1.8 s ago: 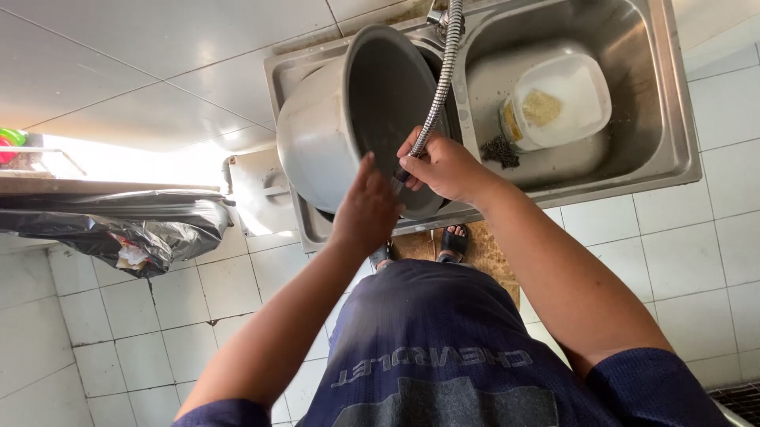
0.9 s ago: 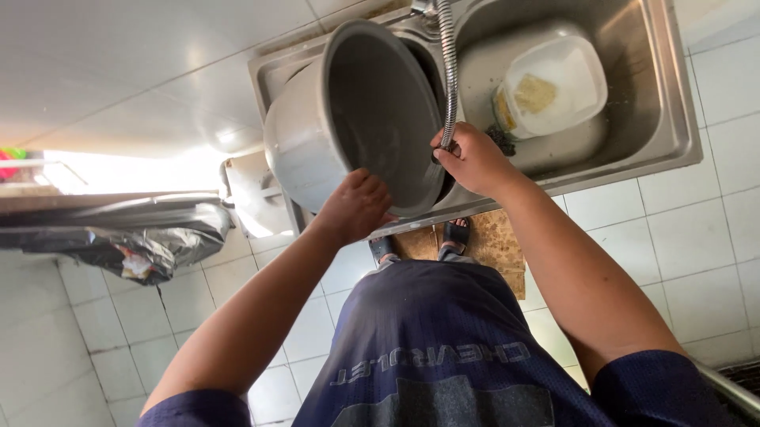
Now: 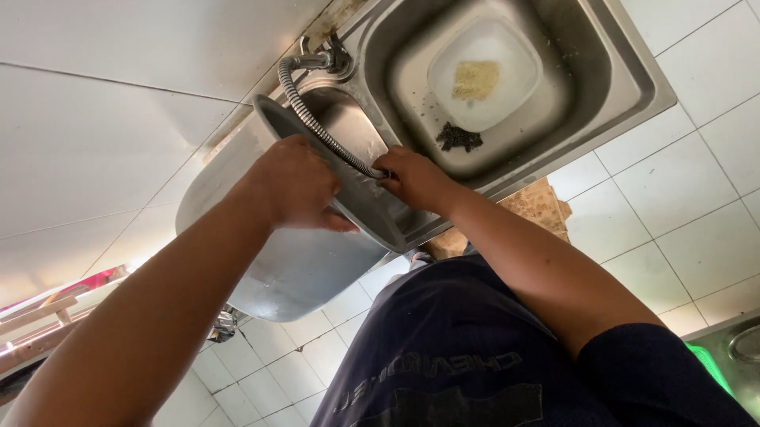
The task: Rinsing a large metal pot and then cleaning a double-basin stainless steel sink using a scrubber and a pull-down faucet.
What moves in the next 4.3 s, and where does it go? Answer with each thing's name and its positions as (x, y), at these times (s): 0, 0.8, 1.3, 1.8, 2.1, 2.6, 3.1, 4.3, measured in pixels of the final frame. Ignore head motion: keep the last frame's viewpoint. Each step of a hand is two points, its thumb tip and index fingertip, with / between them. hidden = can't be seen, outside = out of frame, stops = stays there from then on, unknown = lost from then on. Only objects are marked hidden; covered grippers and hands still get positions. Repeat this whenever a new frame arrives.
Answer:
large gray metal pot: (291, 225) (242, 253) (192, 289) (190, 321) (198, 322) (213, 316) (202, 321) (227, 301)
flexible chrome faucet hose: (309, 119) (303, 127) (290, 132) stops
left hand: (356, 223)/(314, 207) (325, 250)/(267, 233) (235, 391)/(188, 382) outside/(197, 419) outside/(214, 420) (244, 424)/(231, 411) (241, 426)/(234, 416) (294, 378)/(290, 376)
right hand: (378, 179)/(376, 168) (361, 212)/(358, 192) (333, 198)/(335, 199) (379, 203)/(373, 184) (384, 205)/(374, 191) (386, 207)/(376, 200) (362, 207)/(373, 221) (379, 154)/(376, 157)

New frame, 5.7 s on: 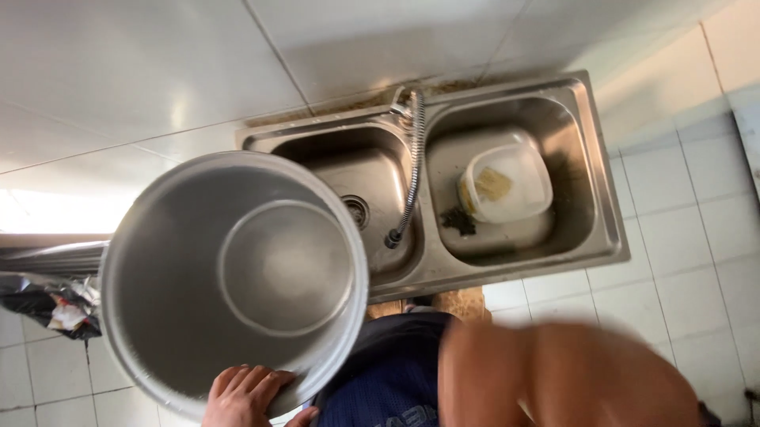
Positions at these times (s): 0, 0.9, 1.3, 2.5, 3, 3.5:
large gray metal pot: (235, 282) (229, 276) (242, 282) hidden outside outside
left hand: (318, 411)/(292, 378) (295, 400)/(293, 376) (296, 394)/(297, 380) unknown
right hand: (479, 256)/(448, 239) (434, 301)/(424, 294) (440, 298)/(440, 287) (549, 421)/(546, 418) unknown

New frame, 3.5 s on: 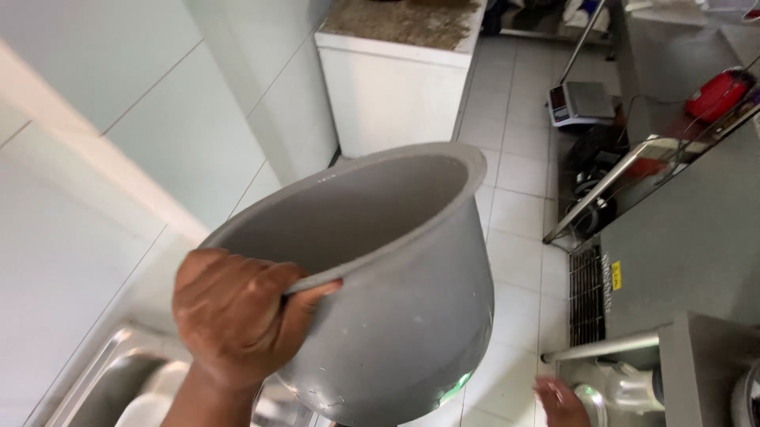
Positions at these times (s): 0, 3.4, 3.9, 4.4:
right hand: (535, 359)/(531, 358) (271, 318)/(277, 323) outside outside

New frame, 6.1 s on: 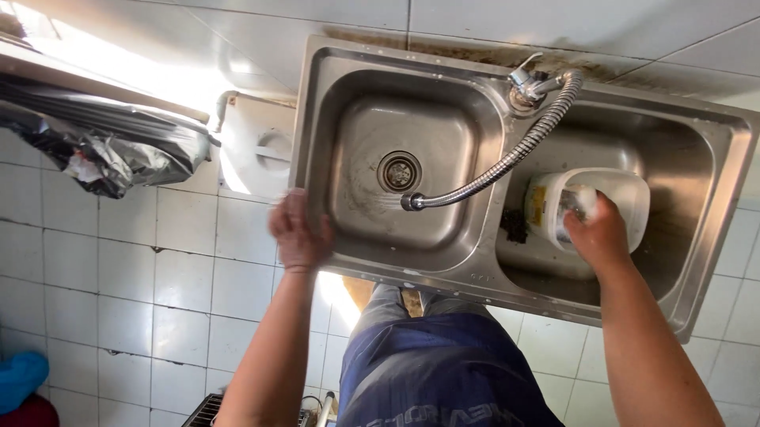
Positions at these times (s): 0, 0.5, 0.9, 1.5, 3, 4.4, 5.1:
dark steel wool scrubber: (514, 225) (514, 225) (501, 226) (421, 232) (283, 244) hidden (425, 66)
left hand: (324, 221)/(307, 194) (433, 171)/(440, 172) (390, 196)/(400, 194) (285, 245)/(276, 228) (284, 254)/(279, 244) (287, 241)/(276, 225) (301, 189)/(289, 177)
right hand: (568, 212)/(579, 195) (588, 209)/(604, 195) (506, 231)/(508, 217) (407, 224)/(409, 212) (291, 225)/(282, 218) (308, 116)/(299, 101) (413, 77)/(418, 70)

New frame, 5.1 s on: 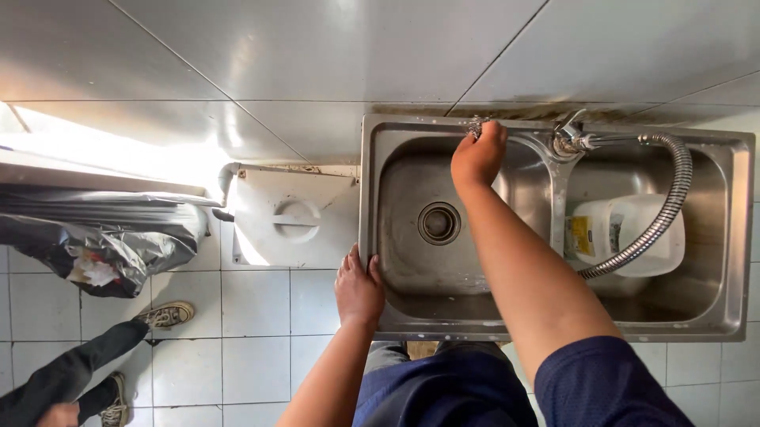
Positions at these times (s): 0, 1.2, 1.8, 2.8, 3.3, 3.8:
dark steel wool scrubber: (476, 126) (370, 125) (382, 129) (516, 259) (573, 315) (620, 319)
right hand: (466, 137)/(472, 131) (374, 131)/(371, 130) (369, 147)/(374, 153) (429, 319)/(434, 320) (569, 323)/(578, 315) (615, 323)/(621, 320)

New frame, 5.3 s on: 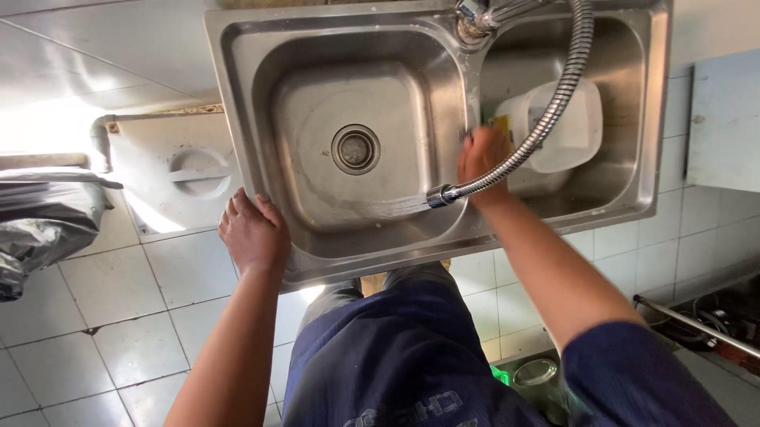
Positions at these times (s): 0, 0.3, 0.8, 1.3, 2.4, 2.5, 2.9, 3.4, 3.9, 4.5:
flexible chrome faucet hose: (558, 104) (558, 104) (558, 104) (558, 104) (469, 132) (445, 119) (403, 9) (428, 29) (417, 150) (514, 180)
dark steel wool scrubber: hidden hidden (350, 226) (329, 239) (394, 203) (366, 185) (302, 66) (314, 82) (362, 210) (454, 253)
left hand: (259, 198)/(244, 192) (262, 198)/(245, 192) (263, 197)/(244, 192) (265, 195)/(248, 189) (269, 199)/(241, 167) (272, 200)/(246, 166) (265, 207)/(248, 166) (265, 204)/(242, 164) (272, 197)/(244, 165) (317, 246)/(305, 227)
right hand: (470, 142)/(472, 145) (458, 156)/(464, 158) (348, 235)/(351, 235) (318, 224)/(317, 224) (389, 180)/(374, 175) (357, 156)/(343, 151) (308, 27)/(292, 15) (323, 48)/(309, 39) (353, 178)/(342, 181) (446, 231)/(434, 229)

